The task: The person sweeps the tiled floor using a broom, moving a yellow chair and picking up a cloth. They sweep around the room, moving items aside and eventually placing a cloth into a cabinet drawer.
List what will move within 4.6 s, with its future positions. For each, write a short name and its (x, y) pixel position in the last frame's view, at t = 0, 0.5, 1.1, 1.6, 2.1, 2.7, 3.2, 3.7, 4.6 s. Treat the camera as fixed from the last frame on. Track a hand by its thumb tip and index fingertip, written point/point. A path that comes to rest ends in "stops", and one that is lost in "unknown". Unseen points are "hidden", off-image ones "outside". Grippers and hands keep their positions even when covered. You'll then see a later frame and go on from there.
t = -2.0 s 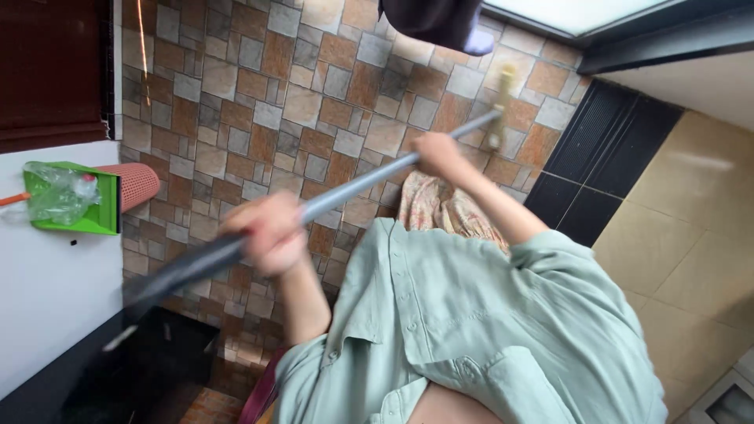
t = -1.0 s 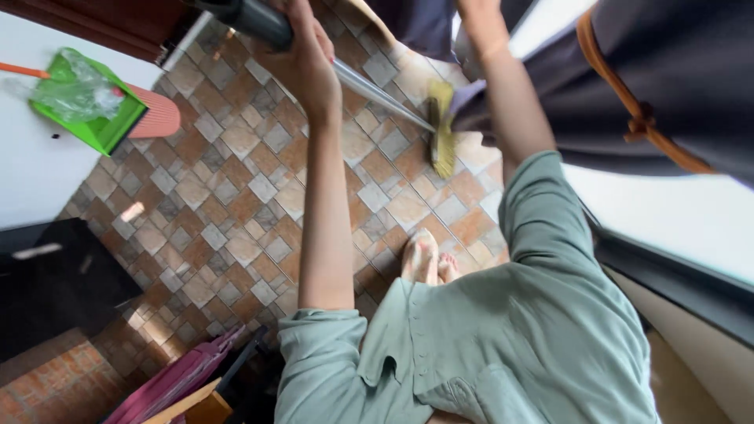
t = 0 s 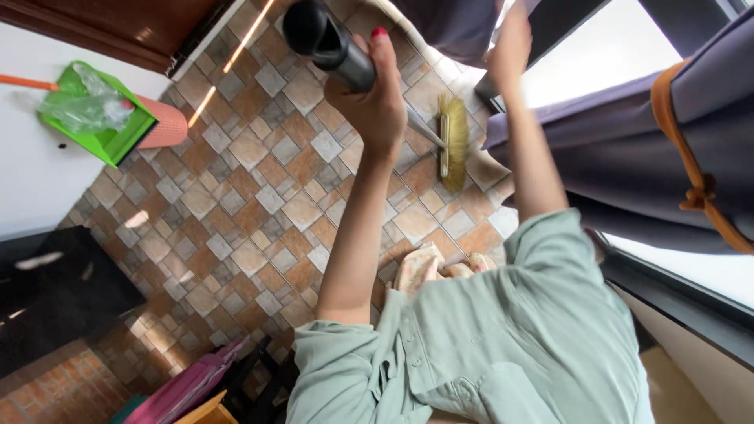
grey-handled broom with yellow bristles: (415, 122) (378, 241) (506, 301) (436, 217) (447, 316) (405, 253) (489, 290) (397, 250) (411, 215)
left hand: (380, 38)/(382, 78) (117, 345)/(184, 346) (465, 309)/(462, 317) (433, 292)/(419, 289) (319, 371)/(330, 376) (260, 408)/(289, 402) (411, 289)/(407, 305) (234, 398)/(266, 388) (379, 265)/(364, 275)
right hand: (480, 102)/(481, 66) (394, 215)/(398, 210) (523, 299)/(524, 289) (437, 169)/(440, 174) (464, 293)/(465, 284) (425, 210)/(430, 207) (511, 279)/(510, 271) (419, 213)/(422, 209) (429, 182)/(431, 186)

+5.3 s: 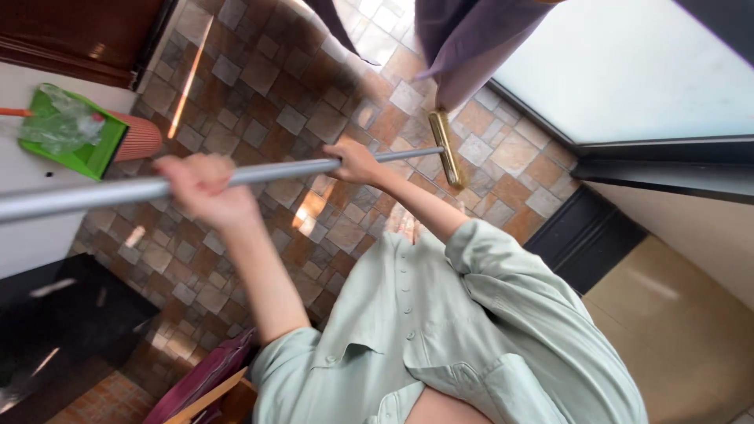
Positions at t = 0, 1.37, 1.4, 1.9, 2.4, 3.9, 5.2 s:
grey-handled broom with yellow bristles: (289, 170) (242, 205) (266, 205) (453, 155) (215, 133) (363, 157) (344, 105)
left hand: (159, 169)/(186, 183) outside/(21, 422) outside/(18, 414) (234, 153)/(261, 171) outside/(13, 367) (293, 193)/(301, 212) (311, 113)/(309, 120)
right hand: (334, 170)/(333, 159) (360, 104)/(353, 94) (379, 119)/(375, 112) (651, 155)/(658, 151) unknown

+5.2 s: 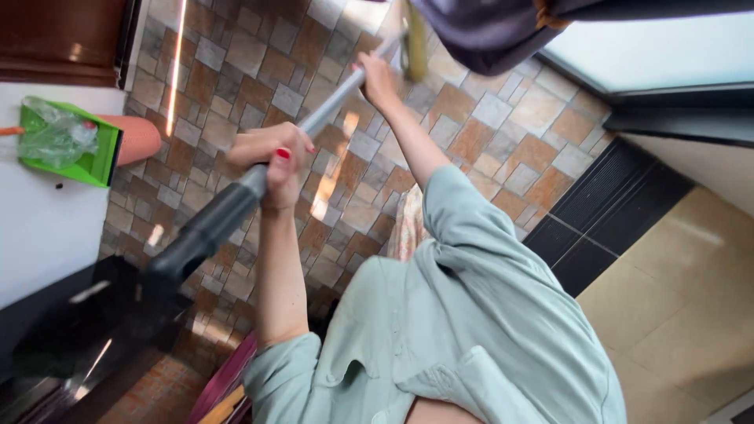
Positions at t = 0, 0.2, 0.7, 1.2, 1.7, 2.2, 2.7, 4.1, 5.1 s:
grey-handled broom with yellow bristles: (330, 106) (313, 147) (407, 164) (203, 143) (305, 259) (310, 211) (268, 410) (236, 383) (217, 365)
left hand: (271, 158)/(273, 162) (183, 257)/(203, 267) (361, 147)/(361, 167) outside/(47, 252) (266, 232)/(265, 252) (285, 289)/(288, 299) outside outside outside
right hand: (360, 72)/(363, 72) (352, 104)/(360, 102) (447, 172)/(446, 168) (267, 111)/(271, 100) (323, 276)/(322, 271) (327, 178)/(327, 174) (319, 344)/(310, 336) (273, 335)/(270, 337) (265, 343)/(260, 343)

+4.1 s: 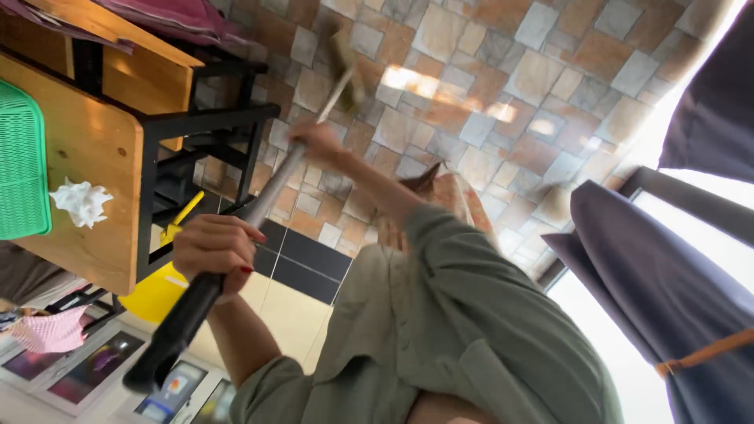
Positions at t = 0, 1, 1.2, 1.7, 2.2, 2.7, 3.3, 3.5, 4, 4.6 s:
grey-handled broom with yellow bristles: (279, 179) (317, 170) (396, 182) (621, 139) (524, 110) (560, 86) (641, 48) (608, 75) (664, 107) (321, 184)
left hand: (253, 264)/(242, 267) (318, 221)/(301, 212) (424, 289)/(395, 278) (600, 138)/(583, 143) (714, 194)/(651, 165) (653, 99)/(602, 119) (736, 0)/(637, 54) outside (689, 112)/(663, 123) (137, 390)/(119, 369)
right hand: (300, 145)/(297, 141) (304, 158)/(301, 149) (382, 162)/(380, 150) (608, 125)/(609, 129) (476, 104)/(477, 110) (534, 77)/(534, 75) (594, 63)/(596, 65) (507, 83)/(507, 83) (638, 104)/(639, 103) (341, 171)/(339, 167)

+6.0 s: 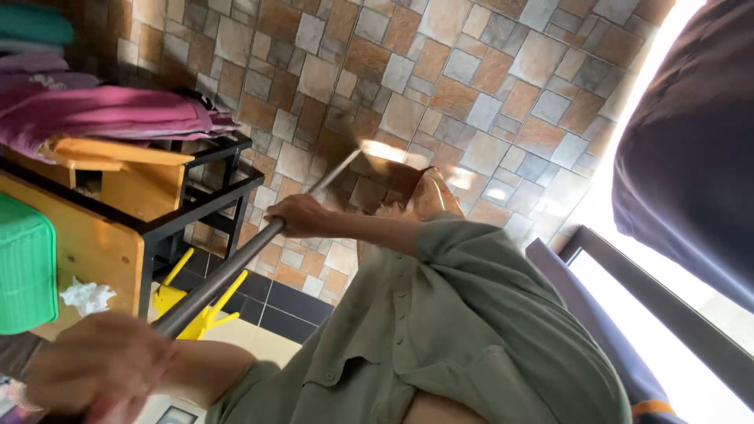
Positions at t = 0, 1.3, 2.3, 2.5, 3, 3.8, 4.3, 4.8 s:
grey-handled broom with yellow bristles: (257, 243) outside outside outside outside outside outside outside
left hand: (154, 342)/(158, 333) outside outside unknown
right hand: (280, 221)/(279, 222) (373, 32)/(371, 25) (639, 38)/(647, 27) outside outside outside outside outside

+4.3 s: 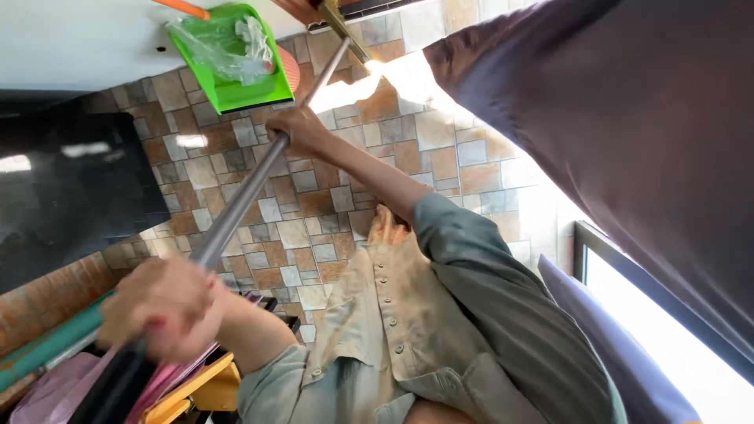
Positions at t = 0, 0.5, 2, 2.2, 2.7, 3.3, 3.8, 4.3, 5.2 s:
grey-handled broom with yellow bristles: (259, 174) (393, 105) (463, 93) (386, 157) (393, 219) (405, 252) (459, 214) (296, 259) (76, 265)
left hand: (162, 297)/(184, 318) (340, 146)/(344, 163) (410, 94)/(411, 114) (313, 181)/(310, 190) (397, 318)/(381, 317) (313, 389)/(297, 382) (414, 247)/(419, 253) (202, 326)/(208, 321) (131, 345)/(125, 340)
right hand: (282, 140)/(283, 137) (419, 73)/(423, 72) (497, 78)/(497, 78) (422, 134)/(422, 127) (389, 186)/(388, 180) (423, 207)/(426, 204) (485, 189)/(486, 189) (356, 218)/(362, 210) (106, 281)/(100, 277)

